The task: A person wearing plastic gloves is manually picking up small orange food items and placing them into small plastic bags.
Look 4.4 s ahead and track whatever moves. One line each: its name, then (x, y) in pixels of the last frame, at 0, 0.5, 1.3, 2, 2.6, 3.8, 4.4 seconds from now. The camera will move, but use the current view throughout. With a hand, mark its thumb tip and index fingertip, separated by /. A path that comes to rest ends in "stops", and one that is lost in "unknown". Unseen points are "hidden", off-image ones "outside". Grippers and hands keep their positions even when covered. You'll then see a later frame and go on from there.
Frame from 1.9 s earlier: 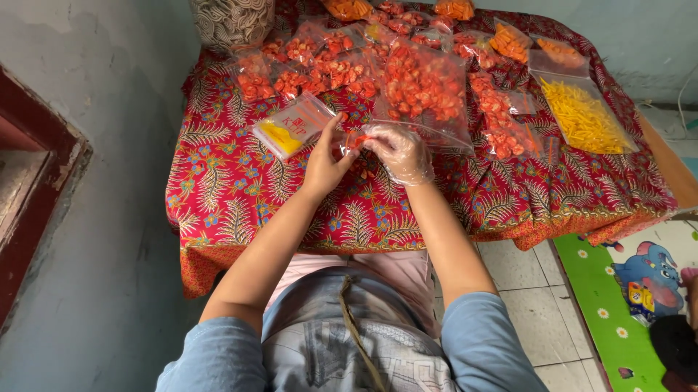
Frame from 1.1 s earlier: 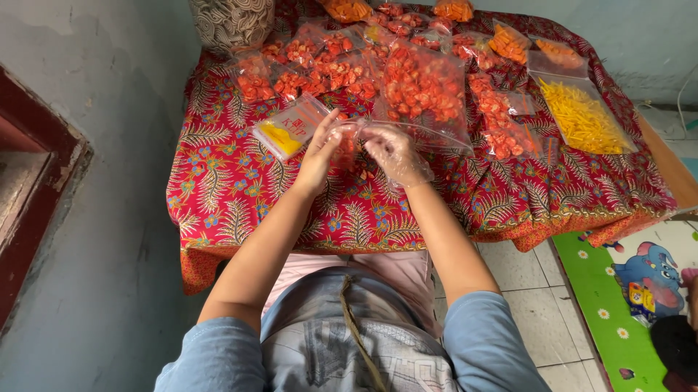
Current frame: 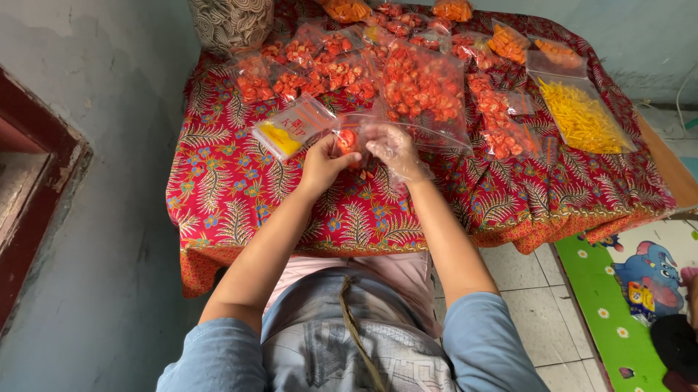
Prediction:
left hand: (360, 159)/(348, 150) (365, 157)/(353, 143) (334, 139)/(333, 128) (354, 140)/(346, 126) (334, 136)/(339, 134) (348, 148)/(338, 133) (349, 151)/(340, 135)
right hand: (363, 140)/(365, 128) (373, 136)/(374, 127) (407, 137)/(404, 126) (391, 123)/(392, 118) (417, 114)/(414, 111) (415, 110)/(410, 107) (391, 125)/(395, 118)

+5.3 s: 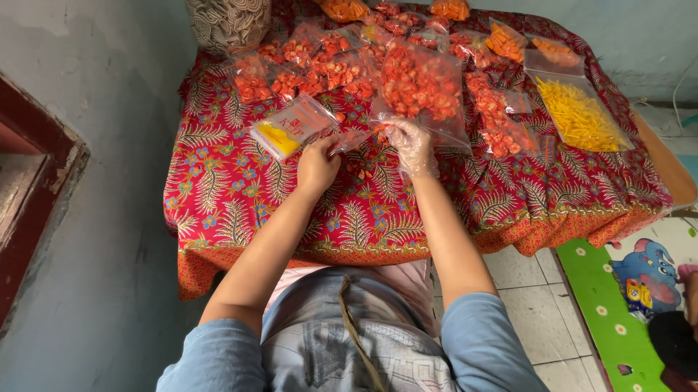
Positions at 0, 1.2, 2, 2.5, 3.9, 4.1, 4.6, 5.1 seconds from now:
small clear zip bag of orange snacks: (348, 143) (351, 145) (353, 150) (335, 123) (334, 131) (335, 135) (336, 150) (351, 169)
pinch of orange snack pieces: (381, 128) (361, 142) hidden hidden hidden hidden hidden hidden
pinch of orange snack pieces: hidden hidden hidden hidden hidden hidden (400, 130) (367, 130)
left hand: (338, 158)/(340, 140) (355, 156)/(350, 143) (353, 166)/(349, 146) (353, 145)/(335, 119) (348, 144)/(340, 135) (344, 134)/(345, 134) (299, 125)/(360, 127) (335, 159)/(374, 157)
right hand: (386, 127)/(384, 123) (370, 142)/(371, 136) (374, 136)/(372, 135) (417, 143)/(411, 137) (405, 123)/(411, 109) (410, 118)/(419, 107) (403, 134)/(402, 127) (378, 135)/(369, 127)

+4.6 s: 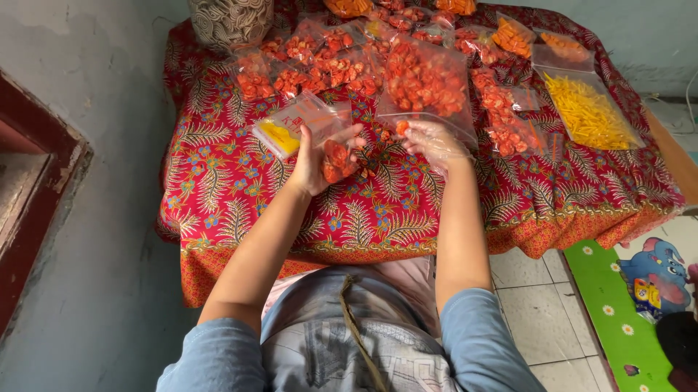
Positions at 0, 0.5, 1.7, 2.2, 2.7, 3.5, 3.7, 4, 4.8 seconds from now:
small clear zip bag of orange snacks: (337, 149) (352, 168) (346, 144) (338, 137) (343, 137) (350, 142) (349, 142) (348, 156) (355, 164)
pinch of orange snack pieces: (401, 128) (368, 129) hidden hidden hidden hidden hidden hidden hidden
pinch of orange snack pieces: hidden hidden hidden hidden hidden hidden hidden (405, 128) (370, 147)
left hand: (299, 124)/(360, 126) (335, 158)/(375, 156) (357, 165)/(352, 133) (352, 157)/(343, 131) (357, 159)/(347, 132) (359, 165)/(354, 143) (355, 164)/(356, 140) (354, 162)/(359, 141) (371, 187)/(371, 153)
right hand: (405, 132)/(403, 125) (379, 133)/(369, 126) (426, 131)/(432, 100) (413, 122)/(412, 109) (410, 115)/(414, 109) (406, 127)/(411, 119) (410, 120)/(415, 111) (405, 132)/(403, 122) (374, 146)/(371, 142)

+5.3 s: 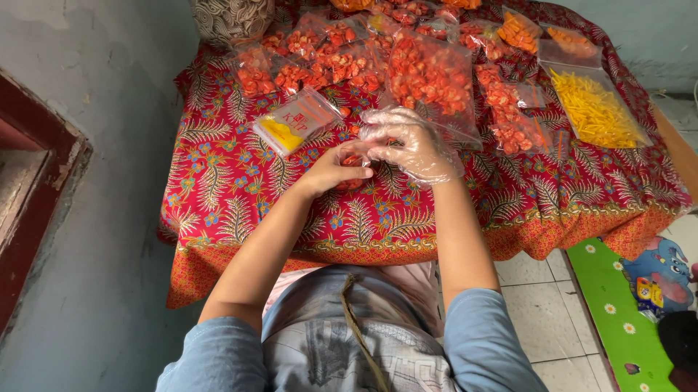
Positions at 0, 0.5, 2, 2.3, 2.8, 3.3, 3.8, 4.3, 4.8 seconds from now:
small clear zip bag of orange snacks: (353, 163) (358, 128) (348, 129) (345, 130) (343, 127) (345, 126) (347, 132) (350, 135) (351, 137)
left hand: (372, 180)/(372, 149) (362, 148)/(355, 132) (348, 136)/(348, 128) (351, 141)/(345, 127) (351, 145)/(341, 120) (350, 149)/(345, 119) (352, 144)/(352, 125) (353, 143)/(354, 130) (354, 144)/(355, 132)
right hand: (370, 151)/(370, 143) (387, 116)/(405, 83) (399, 134)/(400, 128) (401, 142)/(412, 131) (420, 139)/(428, 122) (407, 113)/(412, 96) (401, 121)/(407, 117) (406, 124)/(413, 113) (410, 116)/(413, 119)

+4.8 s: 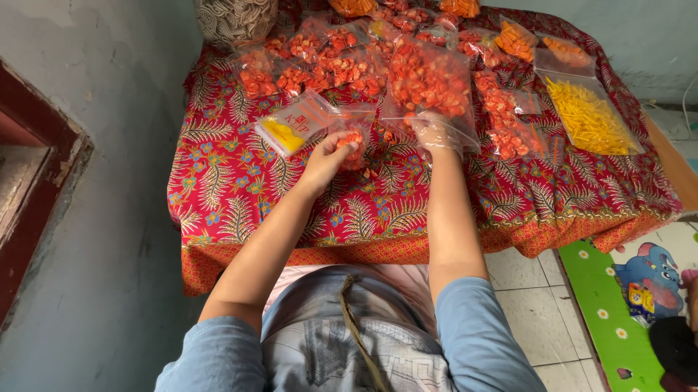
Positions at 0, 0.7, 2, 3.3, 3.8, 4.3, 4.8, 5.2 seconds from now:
left hand: (354, 146)/(355, 134) (355, 146)/(357, 136) (364, 157)/(368, 145) (357, 157)/(350, 117) (357, 161)/(356, 123) (359, 165)/(361, 129) stops
right hand: (410, 119)/(412, 122) (406, 125)/(411, 124) (411, 120)/(410, 116) (417, 149)/(416, 146) (430, 113)/(430, 135) (413, 132)/(411, 125) (412, 121)/(415, 116) (415, 120)/(420, 115)

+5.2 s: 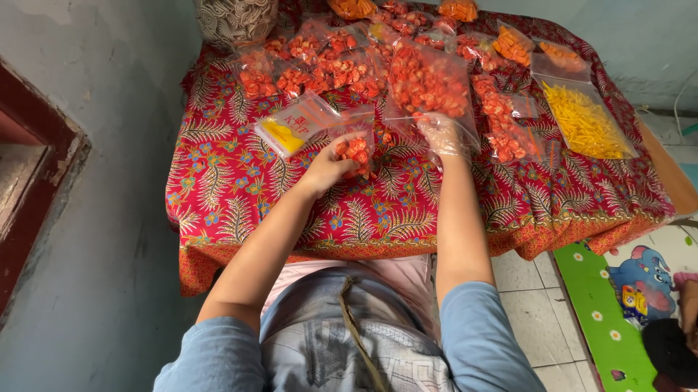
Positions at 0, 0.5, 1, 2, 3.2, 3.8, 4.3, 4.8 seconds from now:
small clear zip bag of orange snacks: (354, 145) (358, 149) (366, 153) (368, 160) (356, 133) (363, 139) (352, 134) (356, 128)
pinch of orange snack pieces: hidden (413, 133) (397, 136) (392, 127) hidden hidden hidden hidden
left hand: (358, 166)/(364, 133) (355, 170)/(365, 142) (359, 172)/(375, 145) (364, 182)/(375, 156) (367, 158)/(356, 130) (358, 148)/(358, 134) (350, 141)/(347, 128) (359, 151)/(348, 136)
right hand: (416, 122)/(420, 117) (424, 138)/(419, 131) (396, 147)/(392, 134) (386, 136)/(381, 123) (375, 166)/(376, 161) (378, 128)/(381, 122) (363, 156)/(363, 145) (371, 140)/(368, 141)

